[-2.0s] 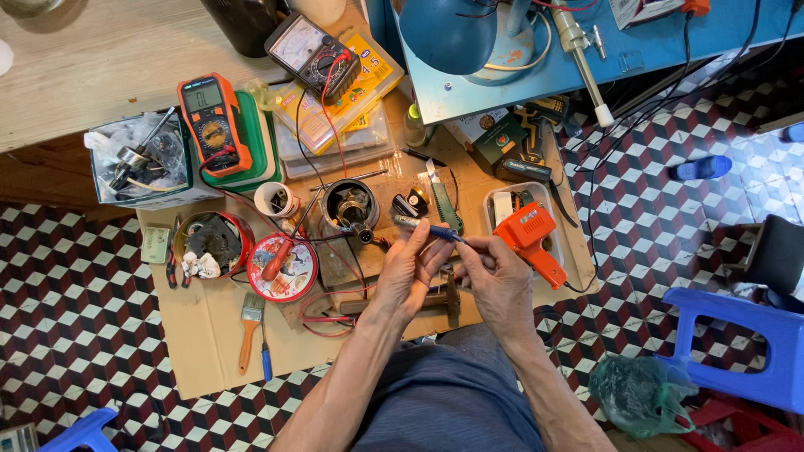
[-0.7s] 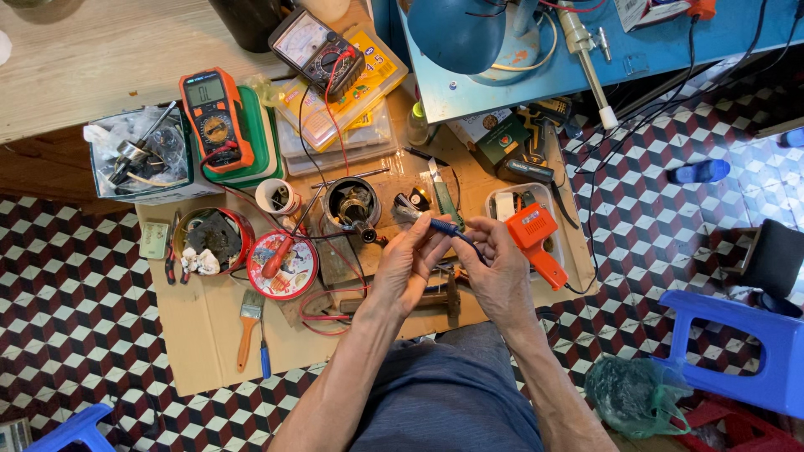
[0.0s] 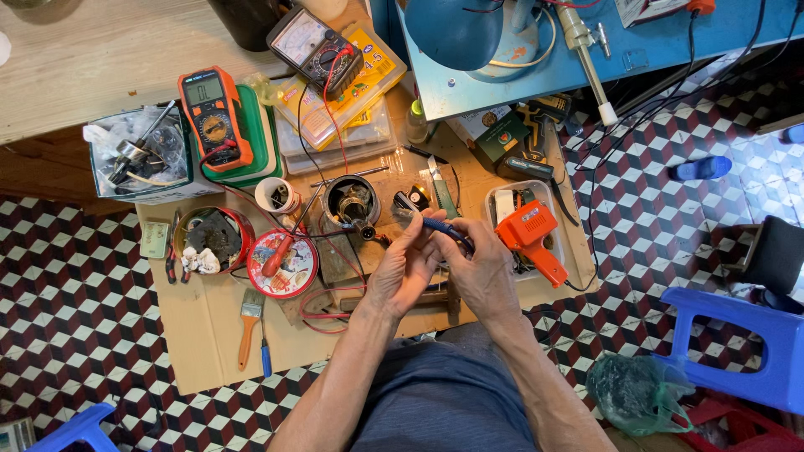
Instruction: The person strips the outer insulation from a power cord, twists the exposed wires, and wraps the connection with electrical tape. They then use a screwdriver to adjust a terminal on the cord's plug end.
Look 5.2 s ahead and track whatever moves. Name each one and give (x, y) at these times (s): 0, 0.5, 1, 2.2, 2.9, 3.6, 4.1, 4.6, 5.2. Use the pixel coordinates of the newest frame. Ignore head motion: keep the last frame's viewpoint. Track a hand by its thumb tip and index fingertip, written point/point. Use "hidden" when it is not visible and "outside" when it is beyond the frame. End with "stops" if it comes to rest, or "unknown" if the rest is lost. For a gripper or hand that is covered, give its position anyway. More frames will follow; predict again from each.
black cable with metal plug and blue sleeve: (438, 226) (437, 229) (435, 227) (442, 226) (444, 222) (431, 199) (423, 183) (426, 178) (428, 175)
left hand: (413, 220)/(428, 211) (412, 224)/(426, 216) (412, 220)/(428, 214) (422, 215)/(433, 215) (426, 206)/(435, 199) (421, 175)/(433, 178) (404, 164)/(426, 170) (405, 162)/(424, 162) (429, 172)/(429, 153)
right hand: (438, 236)/(451, 227) (434, 235)/(449, 234) (430, 239)/(444, 227) (462, 250)/(469, 246) (458, 248)/(462, 235) (441, 223)/(438, 221) (433, 207)/(429, 208) (435, 199)/(429, 202) (473, 155)/(465, 171)

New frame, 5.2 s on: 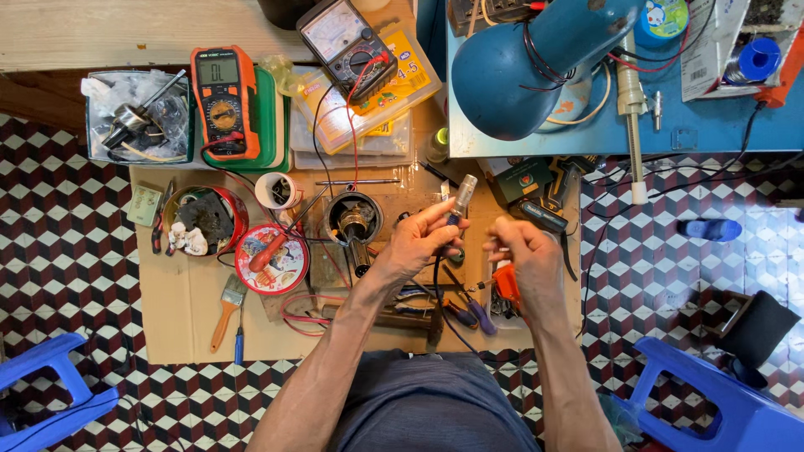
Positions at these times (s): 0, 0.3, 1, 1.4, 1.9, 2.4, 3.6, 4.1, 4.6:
black cable with metal plug and blue sleeve: (451, 223) (474, 236) (473, 234) (468, 231) (476, 230) (473, 234) (446, 247) stops
left hand: (454, 226)/(456, 195) (474, 245)/(469, 213) (460, 246)/(459, 225) (456, 241)/(454, 220) (474, 242)/(469, 228) (472, 245)/(469, 217) (462, 244)/(458, 228) stops
right hand: (504, 220)/(489, 227) (492, 219)/(481, 209) (503, 224)/(502, 217) (496, 231)/(499, 222) (496, 212)/(490, 201) (494, 215)/(484, 204) (486, 225)/(476, 204) (479, 233)/(476, 205) (476, 232)/(482, 214)

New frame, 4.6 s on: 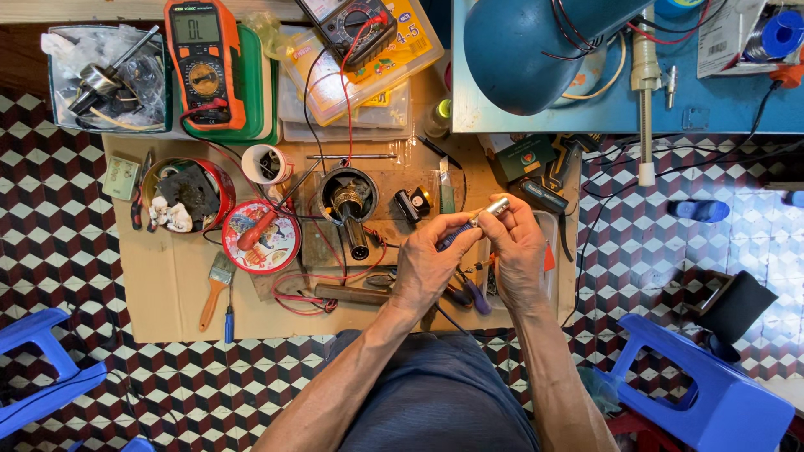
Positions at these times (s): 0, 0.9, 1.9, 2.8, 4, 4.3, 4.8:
black cable with metal plug and blue sleeve: (454, 235) (452, 226) (465, 226) (470, 221) (449, 209) (452, 208) (462, 223)
left hand: (476, 234)/(470, 219) (449, 201)/(467, 201) (466, 200)/(483, 208) (487, 220)/(477, 208) (434, 201)/(445, 200) (441, 200)/(448, 201) (454, 220)/(448, 198)
right hand: (487, 219)/(494, 198) (482, 188)/(473, 171) (495, 181)/(479, 170) (519, 195)/(494, 181) (450, 210)/(455, 196) (457, 210)/(455, 187) (468, 230)/(457, 214)

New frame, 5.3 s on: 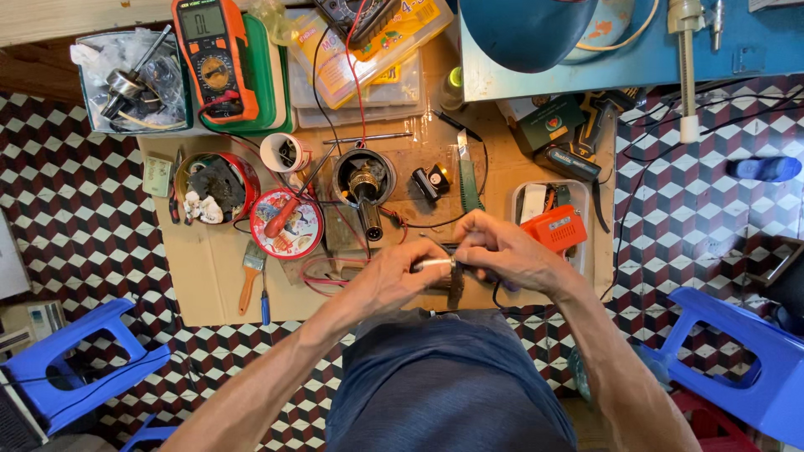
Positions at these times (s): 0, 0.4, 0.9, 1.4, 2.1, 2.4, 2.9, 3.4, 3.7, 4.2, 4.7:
black cable with metal plug and blue sleeve: (460, 265) (410, 293) (416, 291) (379, 172) (467, 127) (507, 128) (508, 123) (504, 122) (509, 122) (501, 122) (498, 126)
long screwdriver with dark blue and orange handle: (465, 269) (465, 269) (465, 269) (490, 308) (585, 258) (576, 137) (574, 108) (559, 106) (563, 104) (556, 108) (550, 112)
left hand: (445, 270)/(442, 269) (389, 302)/(388, 304) (385, 297)/(396, 308) (326, 202)/(354, 214) (434, 134)/(452, 150) (470, 133)/(478, 141) (474, 134)/(477, 114) (466, 132)/(475, 105) (473, 134)/(484, 100) (468, 131)/(477, 101) (463, 137)/(469, 116)
right hand: (462, 251)/(460, 246) (471, 273)/(467, 268) (480, 296)/(488, 278) (499, 319)/(512, 314) (517, 298)/(508, 277) (518, 146)/(503, 143) (510, 128)/(505, 122) (504, 130)/(501, 121) (509, 127)/(505, 119) (502, 126)/(499, 121) (500, 124)/(499, 130)

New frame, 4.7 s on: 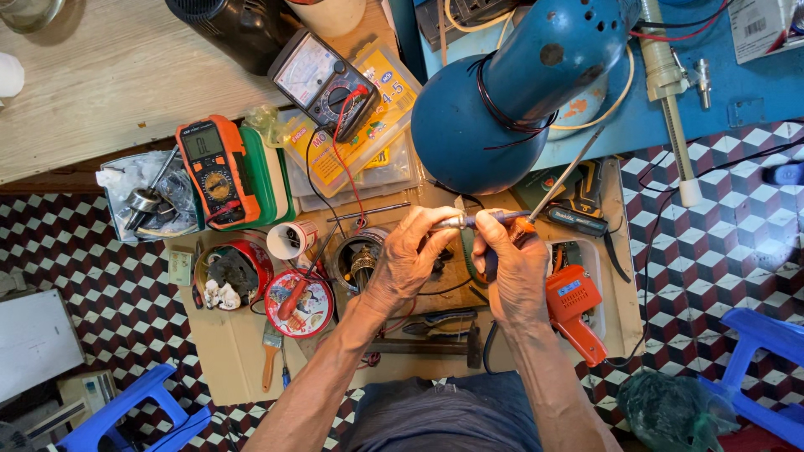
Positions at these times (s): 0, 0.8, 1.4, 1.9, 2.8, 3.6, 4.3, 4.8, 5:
black cable with metal plug and blue sleeve: (484, 220) (479, 219) (479, 218) (463, 208) (466, 249) (438, 250) (449, 239) (434, 225) (431, 224)
long screwdriver with dark blue and orange handle: (523, 229) (525, 221) (526, 222) (471, 307) (437, 287) stops
left hand: (451, 233)/(453, 213) (452, 232)/(458, 214) (446, 223)/(461, 220) (428, 215)/(441, 208) (429, 241)/(436, 220) (416, 229)/(425, 194) (410, 208)/(420, 178) (408, 202)/(406, 164) (412, 207)/(390, 162)
right hand: (484, 221)/(485, 223) (488, 215)/(488, 220) (491, 210)/(488, 219) (458, 309)/(461, 314) (441, 258)/(447, 231) (442, 248)/(443, 237) (467, 208)/(466, 198) (447, 224)/(441, 228) (441, 235)/(441, 229)

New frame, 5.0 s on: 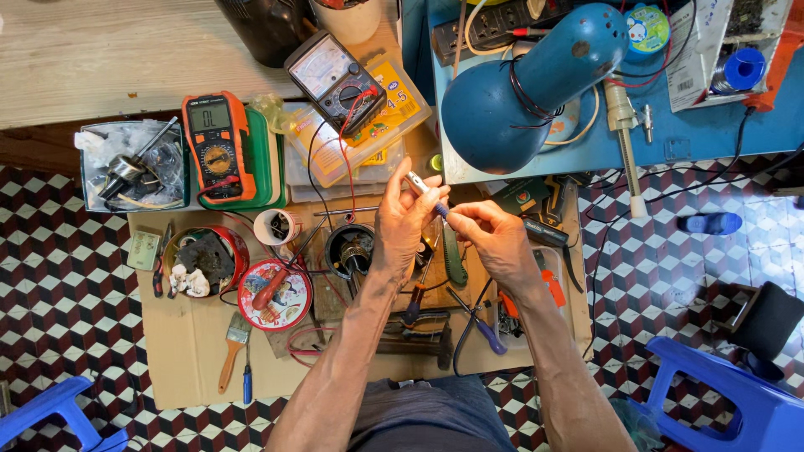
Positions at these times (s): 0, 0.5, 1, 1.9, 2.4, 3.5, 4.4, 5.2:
black cable with metal plug and blue sleeve: (443, 211) (472, 257) (438, 334) (500, 394) (482, 338) (428, 304) (431, 281) (441, 276)
left hand: (432, 192)/(407, 158) (424, 184)/(401, 154) (441, 212)/(421, 183) (215, 384)/(184, 331) (352, 293)/(348, 281) (427, 305)/(431, 292) (429, 291)/(434, 274) (436, 287)/(442, 273)
right hand: (455, 218)/(451, 216) (487, 271)/(483, 269) (440, 351)/(443, 344) (496, 380)/(492, 375) (454, 389)/(452, 384) (509, 193)/(503, 186) (535, 199)/(539, 190) (477, 361)/(475, 348)

